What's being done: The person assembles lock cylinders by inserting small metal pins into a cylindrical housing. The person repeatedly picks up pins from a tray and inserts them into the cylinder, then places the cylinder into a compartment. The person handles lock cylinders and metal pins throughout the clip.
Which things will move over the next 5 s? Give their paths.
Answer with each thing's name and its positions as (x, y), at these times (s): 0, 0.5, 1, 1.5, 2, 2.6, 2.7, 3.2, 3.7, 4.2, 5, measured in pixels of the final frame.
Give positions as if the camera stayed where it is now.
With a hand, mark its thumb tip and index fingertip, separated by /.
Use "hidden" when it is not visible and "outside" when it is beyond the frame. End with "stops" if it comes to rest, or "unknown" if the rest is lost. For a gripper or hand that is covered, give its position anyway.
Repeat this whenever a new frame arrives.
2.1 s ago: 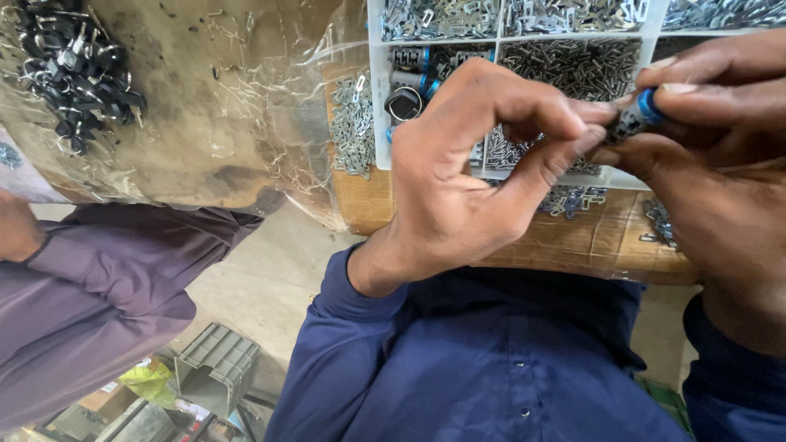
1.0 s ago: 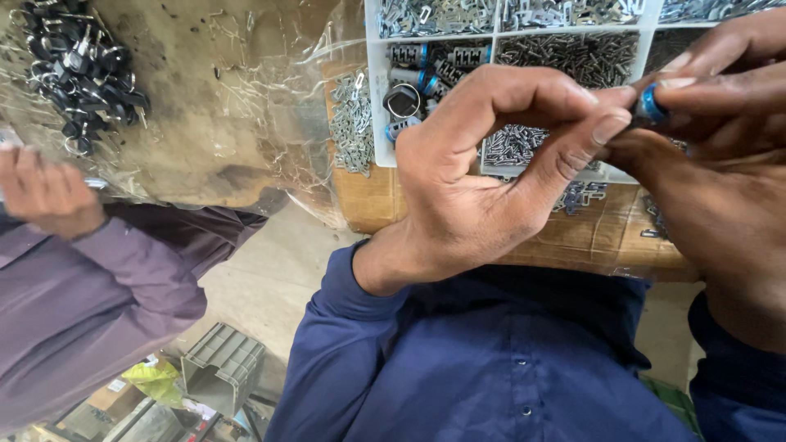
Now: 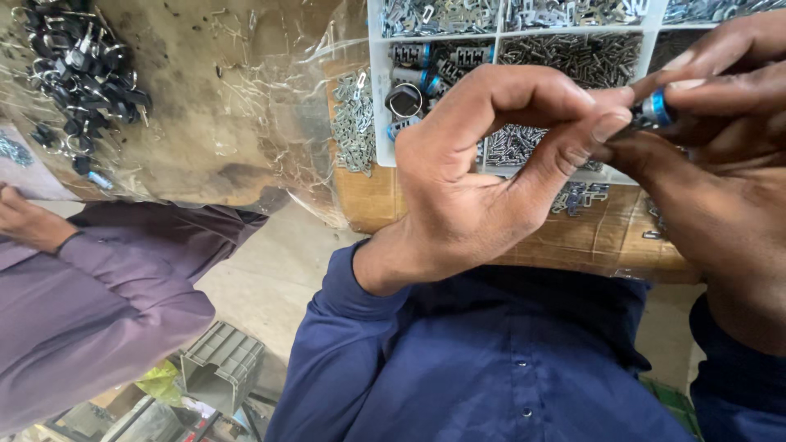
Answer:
grey lock cylinder with blue cap: (648, 110) (652, 75) (644, 109) (662, 76) (645, 98) (712, 86) outside (717, 370) (775, 315) (779, 233) (566, 327)
black-headed keys on a ring: hidden hidden hidden hidden hidden hidden hidden hidden hidden (709, 294) (679, 288)
left hand: (601, 119)/(571, 107) (551, 126)/(550, 89) (604, 115)/(565, 91) (572, 113)/(565, 66) (591, 119)/(577, 101) (533, 133)/(549, 137) (584, 180)/(701, 147) outside (602, 376)/(636, 373) (620, 290)/(654, 278) (516, 295)/(523, 252)
right hand: (613, 129)/(670, 87) (632, 118)/(683, 63) (614, 129)/(662, 99) (636, 105)/(679, 52) (621, 127)/(680, 87) (710, 118)/outside outside (691, 377)/(738, 369) (742, 332)/outside (708, 241)/outside (558, 339)/(577, 318)

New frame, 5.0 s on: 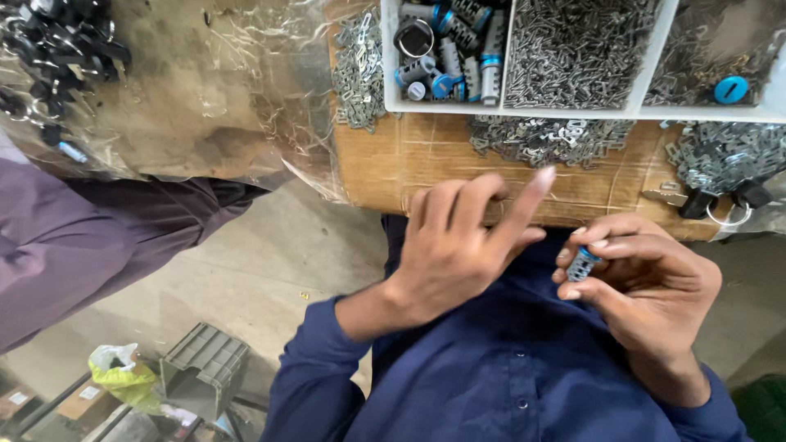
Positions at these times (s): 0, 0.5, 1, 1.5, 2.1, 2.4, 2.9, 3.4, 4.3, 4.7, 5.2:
grey lock cylinder with blue cap: (582, 264) (556, 246) (566, 295) (641, 280) (608, 277) (593, 261) (586, 254) (628, 277) (566, 251) (537, 258) (530, 265)
left hand: (529, 229)/(536, 180) (510, 249)/(525, 241) (564, 293)/(569, 256) (604, 222)/(637, 174) (582, 221)/(602, 188) (516, 223)/(543, 203) (579, 263)/(621, 252) (599, 231)/(620, 178) (527, 260)/(561, 253) (470, 203)/(467, 196) (453, 222)/(434, 166)
right hand: (574, 279)/(594, 252) (550, 268)/(569, 230) (565, 307)/(579, 269) (626, 294)/(655, 265) (597, 292)/(624, 263) (587, 277)/(612, 243) (579, 272)/(601, 237) (613, 295)/(641, 264) (562, 271)/(576, 238) (535, 278)/(539, 244) (528, 279)/(535, 247)

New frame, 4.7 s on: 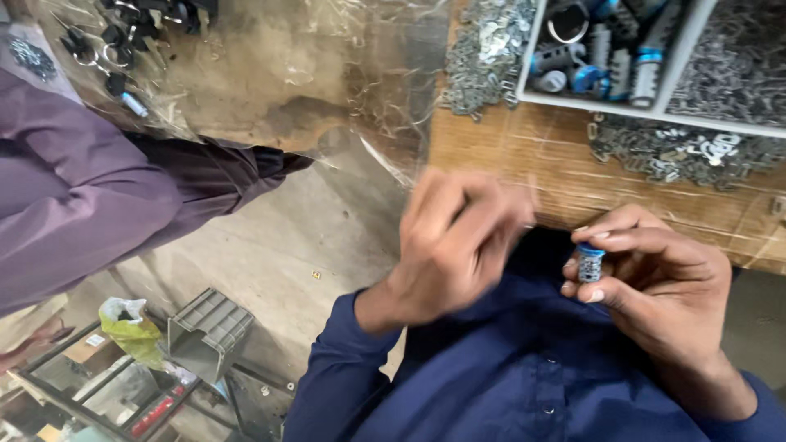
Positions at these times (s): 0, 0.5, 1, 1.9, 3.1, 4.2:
grey lock cylinder with blue cap: (589, 263) (585, 269) (604, 264) (592, 266) (584, 298) (645, 263)
left hand: (538, 198)/(538, 190) (505, 217)/(494, 156) (506, 227)/(524, 209) (547, 233)/(551, 223) (596, 276)/(608, 269) (627, 271)/(661, 265)
right hand: (584, 284)/(594, 248) (580, 284)/(592, 251) (598, 280)/(616, 238) (586, 295)/(596, 259) (596, 307)/(609, 267) (639, 284)/(669, 244)

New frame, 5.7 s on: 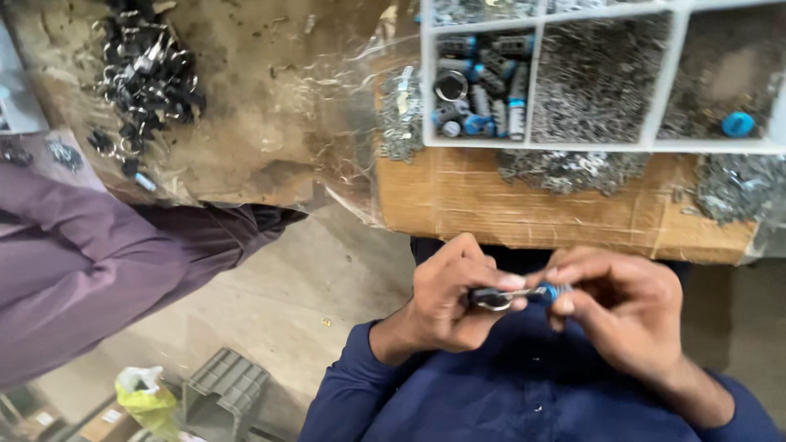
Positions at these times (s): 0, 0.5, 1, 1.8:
grey lock cylinder with blue cap: (553, 293) (554, 315) hidden hidden
black-headed keys on a ring: (491, 298) (521, 333) hidden hidden
left hand: (515, 296)/(504, 278) (524, 332)/(540, 319) (526, 67)/(526, 42) (616, 85)/(598, 66)
right hand: (561, 288)/(555, 273) (568, 319)/(563, 306) (716, 152)/(724, 90) outside

